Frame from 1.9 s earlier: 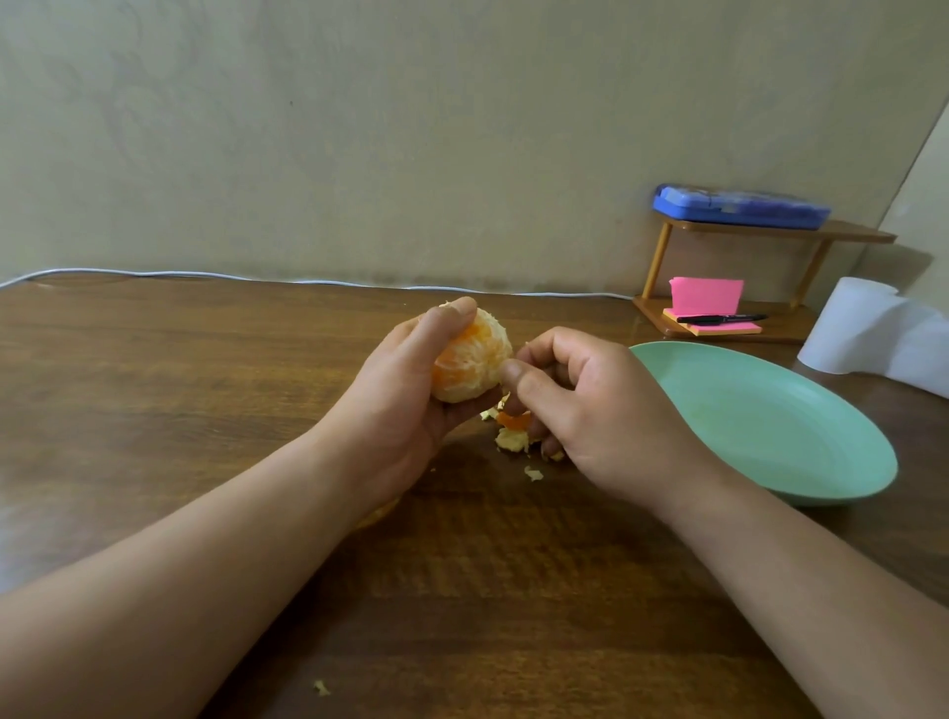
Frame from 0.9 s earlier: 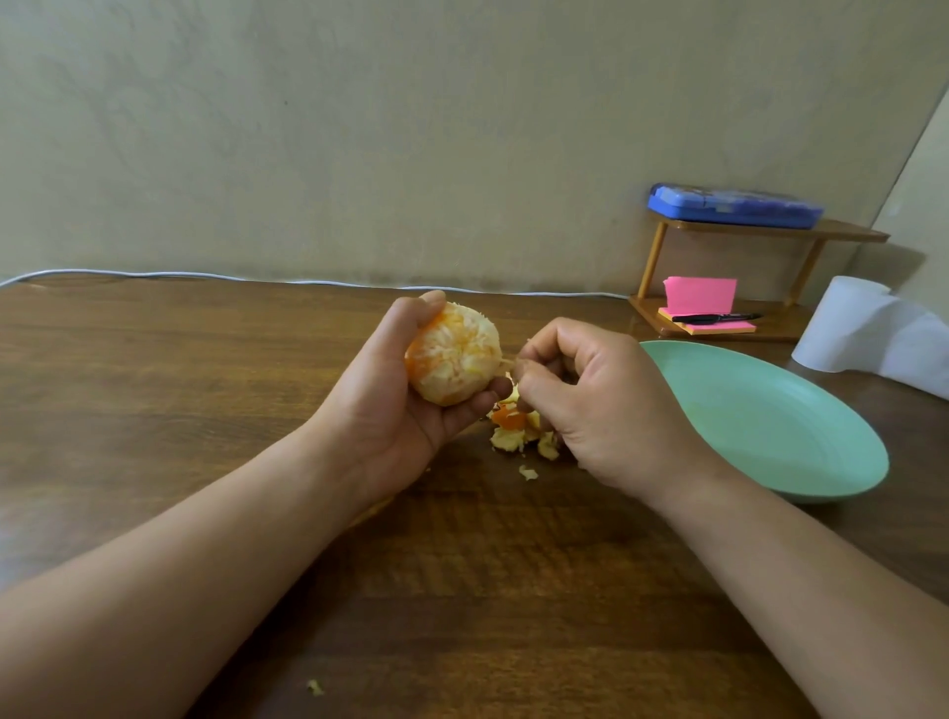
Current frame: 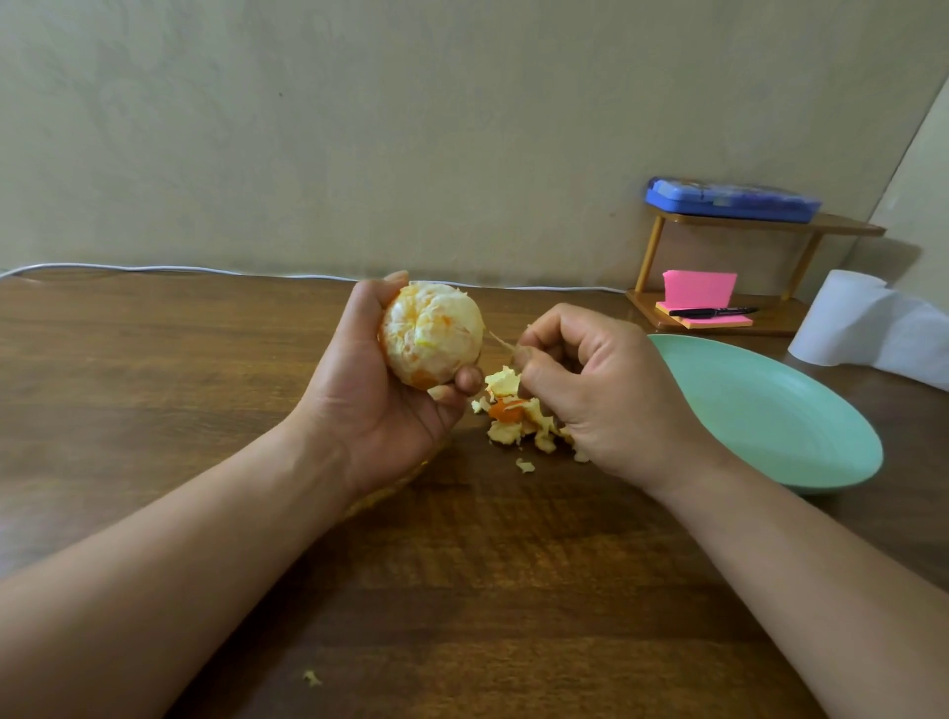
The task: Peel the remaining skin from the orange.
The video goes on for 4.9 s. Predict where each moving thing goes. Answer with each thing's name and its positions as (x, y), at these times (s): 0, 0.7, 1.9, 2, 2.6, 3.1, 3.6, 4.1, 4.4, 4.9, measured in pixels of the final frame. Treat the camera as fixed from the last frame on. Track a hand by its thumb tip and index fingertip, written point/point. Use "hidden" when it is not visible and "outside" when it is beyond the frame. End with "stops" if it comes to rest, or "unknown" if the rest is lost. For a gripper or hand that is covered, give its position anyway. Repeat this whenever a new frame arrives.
peeled orange: (432, 335) (449, 356) (461, 369) (460, 368) (463, 371) (467, 375) (465, 379) (469, 383) (469, 381) (469, 374)
left hand: (425, 281)/(468, 315) (454, 298)/(488, 342) (479, 313)/(502, 368) (478, 314)/(499, 367) (482, 312)/(503, 365) (486, 318)/(503, 367) (488, 323)/(501, 375) (492, 328)/(504, 381) (490, 327)/(505, 378) (484, 318)/(506, 367)
right hand: (521, 358)/(519, 370) (503, 374)/(505, 349) (513, 366)/(523, 375) (513, 364)/(518, 373) (515, 367)/(524, 373) (519, 369)/(512, 359) (516, 374)/(522, 377) (518, 376)/(529, 383) (512, 376)/(524, 381) (520, 365)/(516, 365)

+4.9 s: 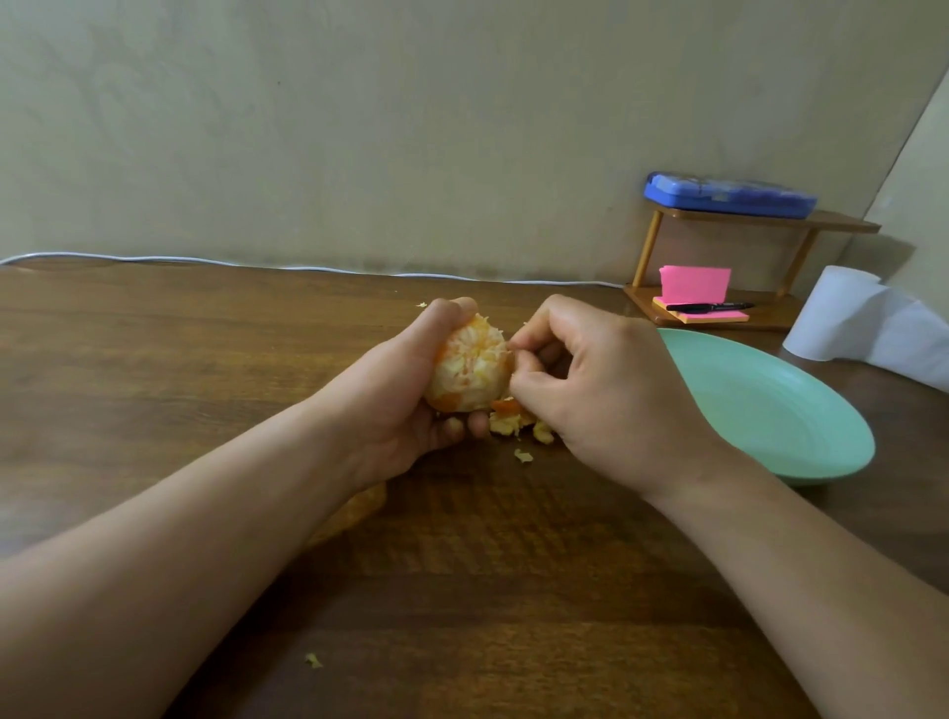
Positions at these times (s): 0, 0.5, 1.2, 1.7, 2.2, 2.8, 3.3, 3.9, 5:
peeled orange: (469, 365) (466, 361) (456, 337) (468, 358) (468, 350) (453, 337) (450, 339) (454, 347) (465, 347)
left hand: (484, 309)/(505, 358) (483, 304)/(497, 350) (455, 281)/(496, 331) (477, 298)/(480, 330) (471, 297)/(499, 346) (448, 282)/(495, 331) (445, 286)/(485, 329) (454, 295)/(491, 339) (459, 298)/(496, 338)
right hand: (519, 356)/(516, 356) (514, 360)/(513, 358) (534, 332)/(514, 336) (510, 361)/(518, 365) (519, 364)/(523, 368) (534, 341)/(528, 351) (525, 372)/(526, 378) (525, 354)/(522, 371) (519, 349)/(511, 357)

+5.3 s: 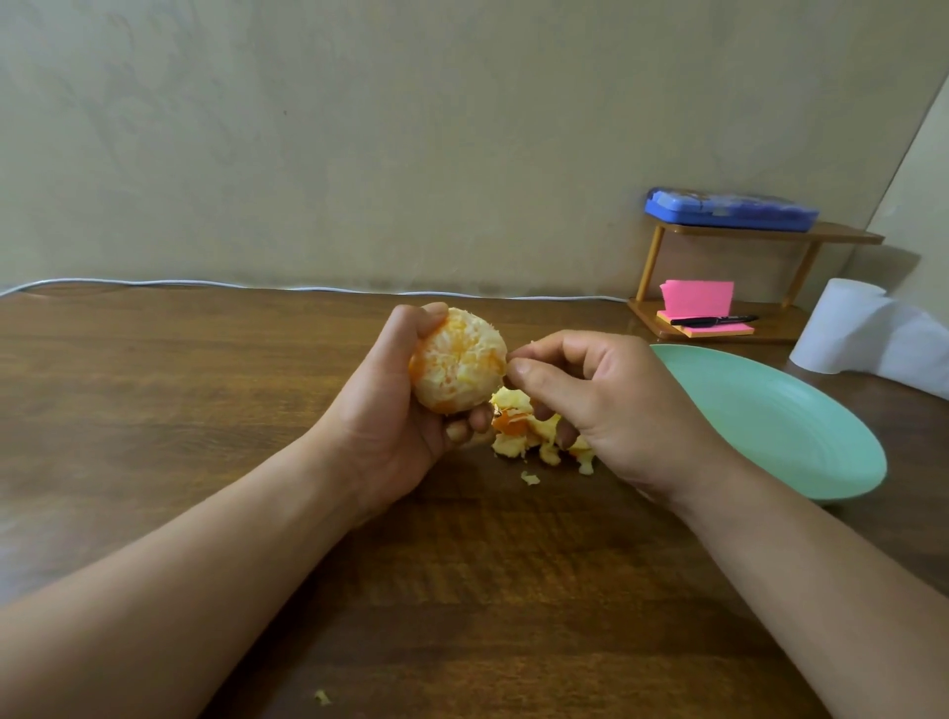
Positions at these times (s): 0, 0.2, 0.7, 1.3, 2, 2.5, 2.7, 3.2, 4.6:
peeled orange: (458, 360) (466, 365) (477, 365) (455, 355) (466, 360) (457, 361) (465, 367) (476, 368) (476, 378)
left hand: (452, 312)/(492, 353) (459, 319)/(496, 358) (472, 329)/(473, 311) (444, 309)/(489, 344) (465, 297)/(501, 343) (459, 295)/(491, 344) (470, 307)/(502, 354) (488, 313)/(505, 353) (488, 324)/(509, 368)
right hand: (520, 366)/(508, 368) (518, 375)/(510, 375) (514, 376)/(517, 387) (532, 352)/(513, 373) (528, 363)/(532, 379) (533, 354)/(516, 358) (521, 369)/(511, 376) (519, 367)/(525, 385) (531, 371)/(519, 358)

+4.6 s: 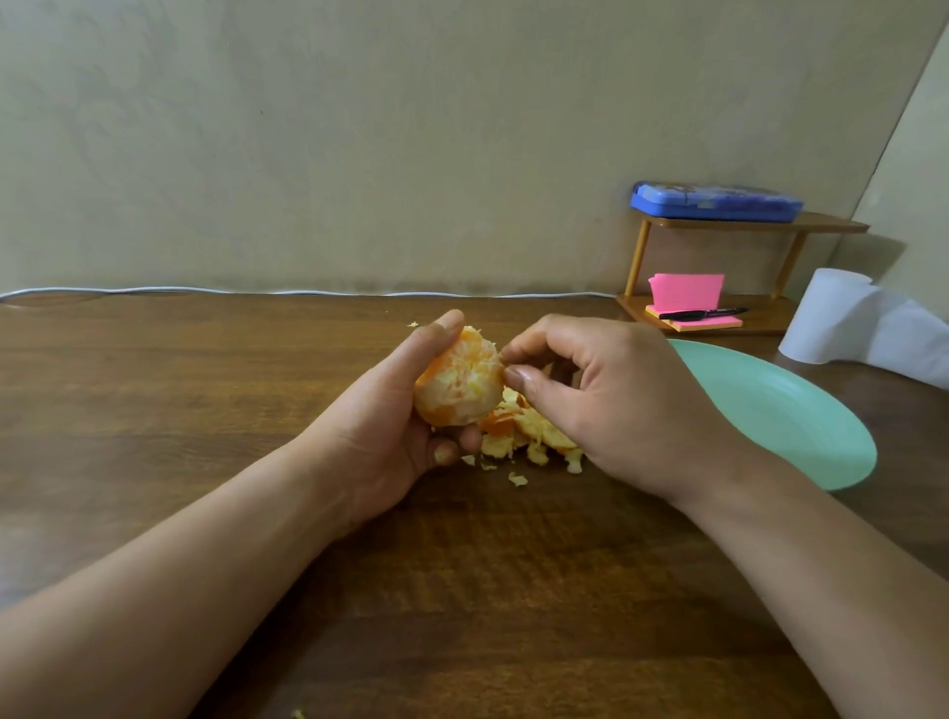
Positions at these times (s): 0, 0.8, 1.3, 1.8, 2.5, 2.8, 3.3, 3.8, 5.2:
peeled orange: (458, 378) (462, 386) (457, 370) (445, 359) (458, 375) (461, 384) (465, 392) (454, 382) (453, 384)
left hand: (469, 323)/(493, 368) (474, 343)/(490, 375) (460, 328)/(485, 371) (435, 318)/(487, 357) (472, 316)/(491, 365) (474, 327)/(492, 377) (481, 339)/(492, 388) (461, 340)/(471, 386) (464, 338)/(475, 381)
right hand: (514, 370)/(502, 357) (514, 376)/(523, 383) (524, 356)/(520, 367) (523, 365)/(521, 373) (524, 361)/(510, 350) (513, 379)/(509, 374) (510, 393)/(514, 391) (507, 387)/(508, 387) (496, 390)/(495, 374)

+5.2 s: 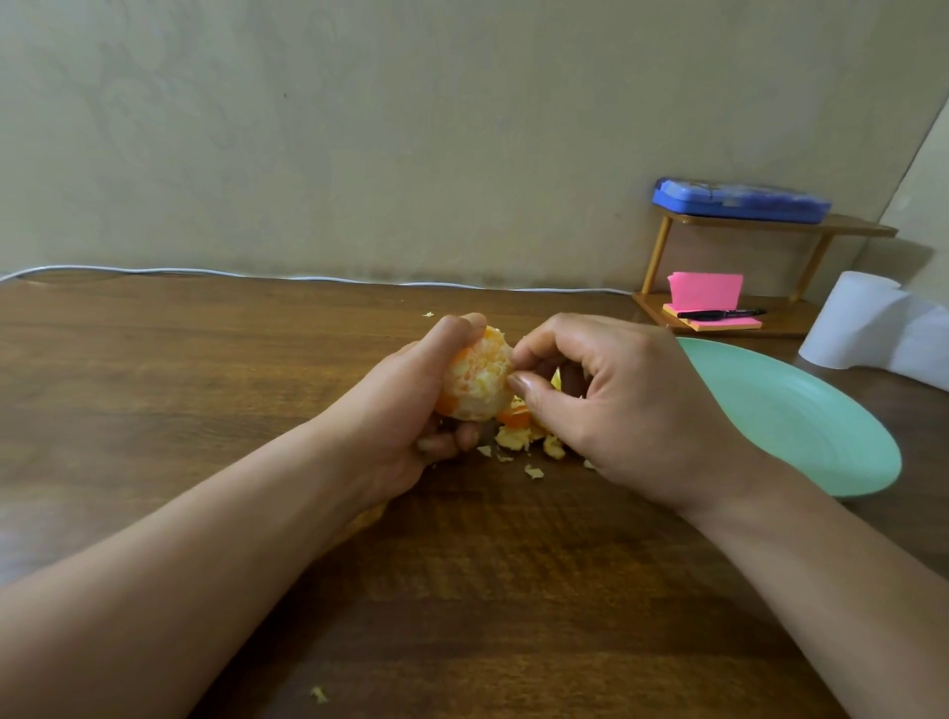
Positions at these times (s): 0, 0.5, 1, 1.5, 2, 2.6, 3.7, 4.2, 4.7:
peeled orange: (473, 374) (477, 374) (480, 370) (479, 365) (466, 349) (468, 349) (477, 365) (480, 361) (469, 349)
left hand: (487, 328)/(495, 372) (489, 330)/(504, 368) (489, 327)/(507, 361) (485, 321)/(509, 362) (456, 304)/(494, 345) (462, 307)/(487, 349) (482, 324)/(483, 347) (477, 324)/(500, 370) (459, 310)/(498, 344)
right hand: (518, 381)/(517, 365) (518, 378)/(522, 371) (521, 375)/(527, 369) (521, 368)/(527, 366) (539, 342)/(527, 344) (532, 347)/(525, 353) (526, 371)/(526, 374) (534, 368)/(544, 377) (535, 357)/(537, 365)

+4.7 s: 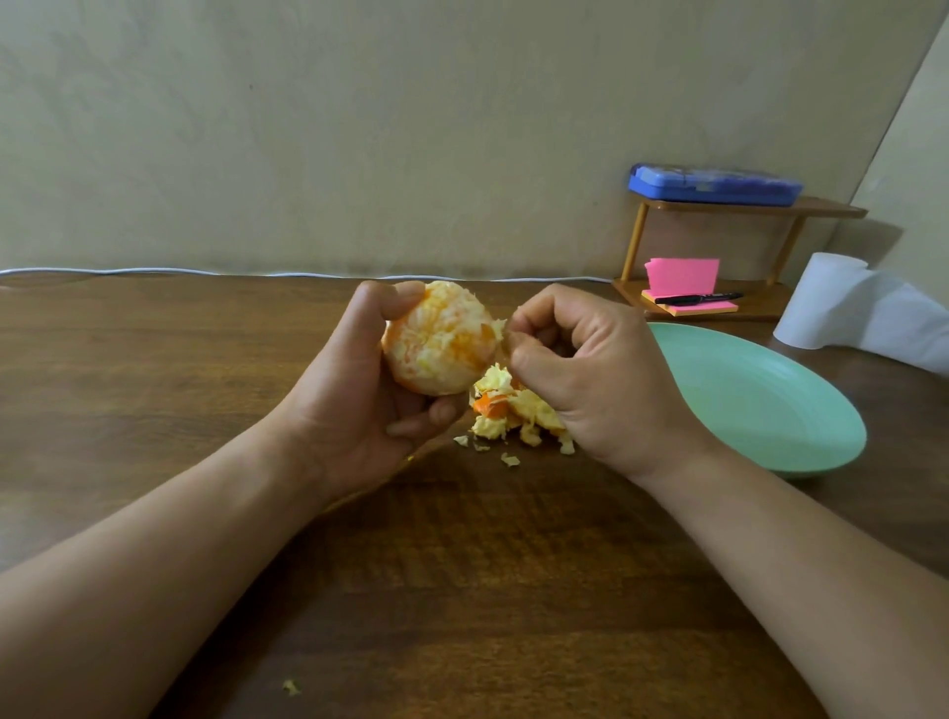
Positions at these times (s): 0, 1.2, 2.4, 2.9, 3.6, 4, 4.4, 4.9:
peeled orange: (439, 340) (456, 350) (456, 357) (446, 358) (439, 345) (428, 342) (448, 346) (453, 354)
left hand: (426, 301)/(470, 333) (453, 304)/(470, 322) (461, 312)/(474, 329) (475, 326)/(454, 319) (437, 303)/(481, 335) (402, 300)/(463, 333) (432, 310)/(474, 332) (454, 319)/(461, 335)
right hand: (506, 345)/(509, 353) (503, 342)/(512, 353) (496, 346)/(508, 355) (483, 352)/(498, 359) (531, 322)/(506, 325) (519, 345)/(503, 320) (483, 338)/(480, 318) (493, 341)/(496, 346)

